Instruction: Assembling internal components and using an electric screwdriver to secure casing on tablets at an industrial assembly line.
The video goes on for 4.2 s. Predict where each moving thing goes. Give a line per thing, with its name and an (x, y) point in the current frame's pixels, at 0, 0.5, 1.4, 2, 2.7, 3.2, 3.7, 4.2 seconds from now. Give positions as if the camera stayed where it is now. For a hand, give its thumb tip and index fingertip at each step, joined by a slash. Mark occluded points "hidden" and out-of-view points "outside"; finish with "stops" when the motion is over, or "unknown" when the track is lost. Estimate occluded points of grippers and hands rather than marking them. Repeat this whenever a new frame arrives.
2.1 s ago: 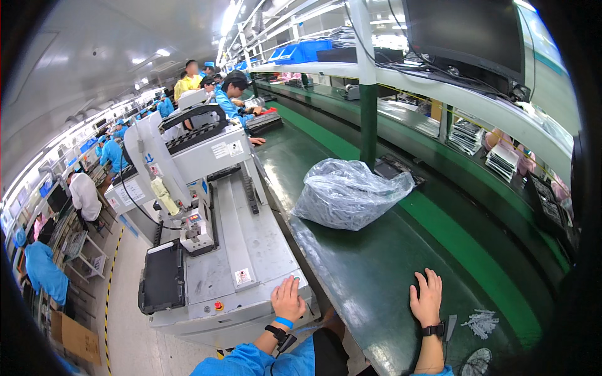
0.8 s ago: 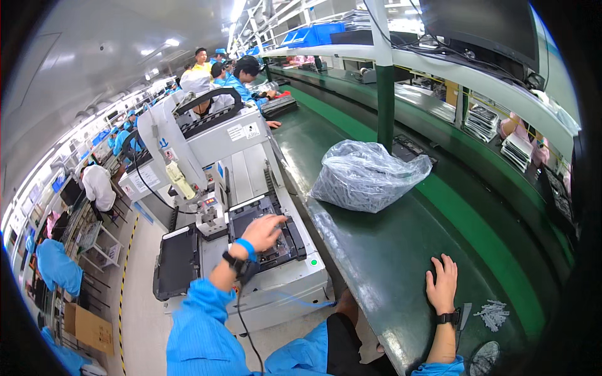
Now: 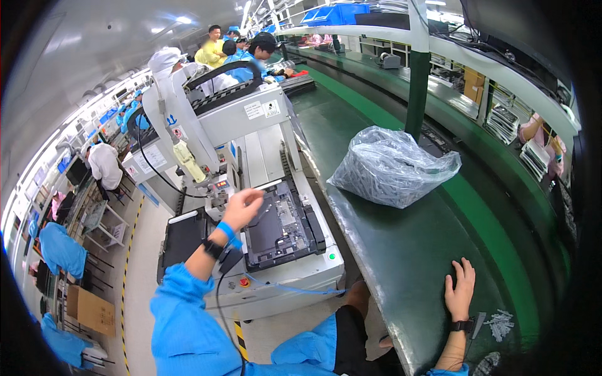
open gray tablet chassis: (277, 224) (277, 224) (273, 223) (270, 218) (329, 257) (409, 282) (415, 279) (428, 288)
left hand: (261, 204)/(264, 197) (241, 221)/(243, 223) (241, 221)/(235, 227) (238, 209)/(237, 213) (286, 262)/(296, 235) (382, 288)/(393, 255) (402, 286)/(403, 247) (389, 345)/(415, 323)
right hand: (451, 279)/(457, 264) (450, 277)/(457, 263) (448, 278)/(455, 263) (450, 278)/(456, 263) (415, 302)/(419, 277) (456, 332)/(459, 296) (463, 330)/(462, 295) (443, 349)/(461, 322)

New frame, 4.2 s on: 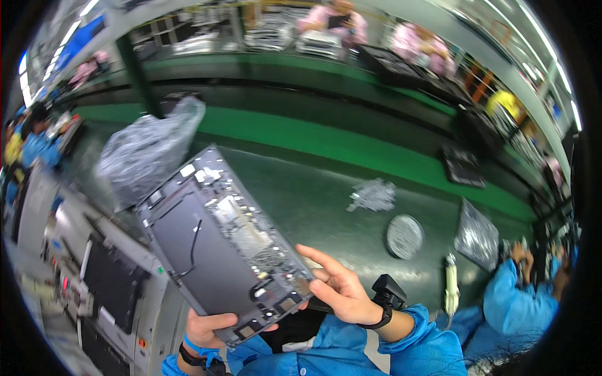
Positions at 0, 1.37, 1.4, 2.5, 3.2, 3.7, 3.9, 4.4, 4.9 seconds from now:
open gray tablet chassis: (224, 244) (277, 234) (278, 235) (272, 238) (266, 234) (266, 232) (266, 232) (258, 254) (232, 234)
cream electric screwdriver: (451, 286) (480, 264) (480, 263) (394, 350) (380, 350) (378, 348) (405, 341) (447, 250) (389, 238)
left hand: (237, 321)/(250, 280) (298, 328)/(309, 294) (299, 328)/(310, 295) (309, 337)/(316, 311) (313, 336)/(317, 309) (309, 332)/(312, 304) (299, 332)/(301, 298) (262, 347)/(271, 304) (274, 335)/(277, 291)
right hand: (312, 280)/(308, 241) (499, 257)/(485, 244) (501, 255)/(483, 241) (426, 370)/(431, 353) (412, 372)/(403, 360) (406, 368)/(390, 351) (437, 360)/(425, 352) (481, 243)/(440, 198) (332, 257)/(330, 208)

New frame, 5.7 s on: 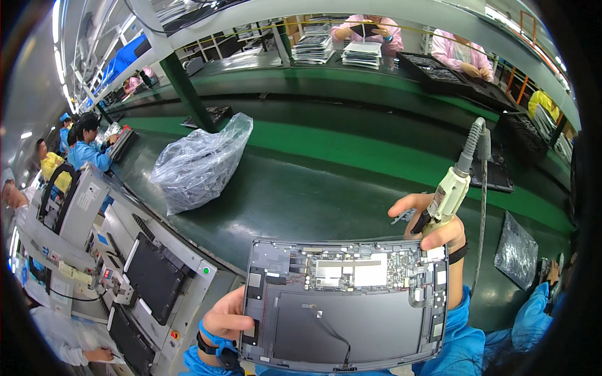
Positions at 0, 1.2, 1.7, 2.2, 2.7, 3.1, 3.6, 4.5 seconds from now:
open gray tablet chassis: (344, 303) (346, 308) (347, 308) (330, 252) (260, 214) (248, 231) (293, 232) (396, 198)
open gray tablet chassis: (493, 173) (493, 173) (493, 173) (493, 173) (493, 173) (493, 173) (493, 173) (468, 163)
cream electric screwdriver: (444, 200) (442, 199) (440, 201) (430, 191) (434, 202) (499, 253) (488, 275) (493, 267)
left hand: (226, 309)/(267, 283) (254, 350)/(274, 297) (259, 353)/(281, 301) (201, 283)/(263, 257) (250, 253)/(244, 239) (240, 263)/(240, 243) (277, 246)/(283, 233) (399, 208)/(404, 206)
right hand: (429, 247)/(391, 206) (426, 245)/(391, 212) (422, 248)/(392, 214) (405, 229)/(389, 184) (411, 208)/(396, 194) (513, 245)/(497, 246) (495, 270)/(479, 264) (476, 187)/(475, 184)

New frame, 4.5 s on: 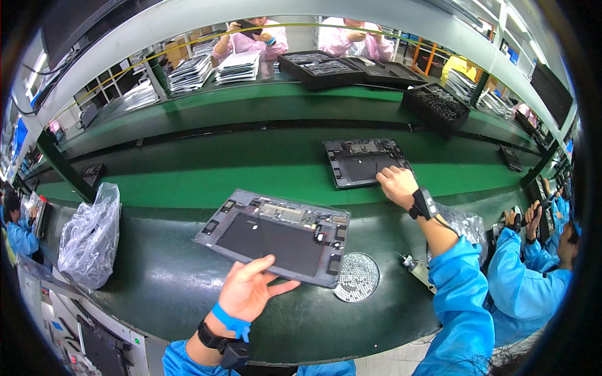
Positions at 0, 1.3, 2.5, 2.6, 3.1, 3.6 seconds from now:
open gray tablet chassis: (277, 235) (348, 156) stops
open gray tablet chassis: (367, 162) (295, 291) (264, 340) stops
thin gray plastic strip: hidden hidden (281, 313) (264, 318) (261, 313) (260, 325)
left hand: (270, 257)/(281, 248) (235, 331)/(226, 293) (222, 327)/(228, 313) (240, 320)/(249, 311) (241, 314)/(250, 307) (258, 337)/(264, 339)
right hand: (385, 183)/(383, 180) (341, 345)/(328, 338) (301, 307)/(296, 303) (287, 316)/(282, 310) (283, 316)/(278, 308) (265, 338)/(260, 325)

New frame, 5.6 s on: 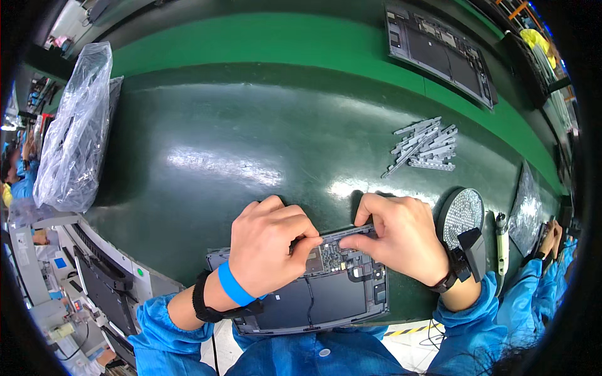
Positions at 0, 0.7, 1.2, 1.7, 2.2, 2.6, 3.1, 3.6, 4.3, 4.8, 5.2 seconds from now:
cream electric screwdriver: (502, 244) (502, 244) (502, 244) (525, 258) (533, 268) (513, 275) (512, 268) (499, 283) (471, 290) (468, 289) (517, 275)
left hand: (310, 240)/(308, 240) (337, 231)/(313, 230) (339, 238)/(332, 237) (379, 230)/(369, 231) (383, 237)/(374, 239) (380, 238)/(372, 239) (383, 238)/(375, 239) (385, 236)/(376, 236) (386, 237)/(379, 235) (384, 237)/(378, 234) (356, 235)/(358, 232)
right hand: (350, 242)/(371, 228) (397, 294)/(407, 282) (503, 291)/(504, 279) unknown

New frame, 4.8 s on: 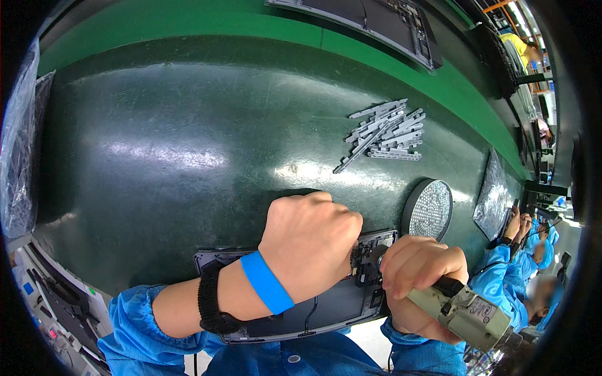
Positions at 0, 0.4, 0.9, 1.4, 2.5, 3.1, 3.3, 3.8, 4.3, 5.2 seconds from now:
open gray tablet chassis: (303, 291) (303, 291) (303, 291) (303, 285) (298, 292) (291, 288) (295, 278) (258, 282) (79, 330) (68, 320)
cream electric screwdriver: (450, 303) (499, 279) (496, 277) (463, 249) (465, 252) (465, 252) (465, 252) hidden hidden hidden
left hand: (344, 242)/(337, 241) (311, 244)/(313, 241) (310, 242)/(314, 242) (261, 268)/(270, 248) (262, 258)/(262, 250) (141, 321)/(134, 304) (157, 323)/(164, 324) (251, 319)/(245, 297) (98, 362)/(86, 360) (101, 342)/(84, 337)
right hand: (448, 354)/(423, 282) (526, 304)/(515, 250) (527, 299)/(513, 248) (475, 252)/(465, 248) (351, 246)/(352, 242) (350, 245)/(354, 237) (353, 235)/(357, 232) (334, 229)/(331, 212) (74, 319)/(56, 294) (63, 303)/(48, 285)

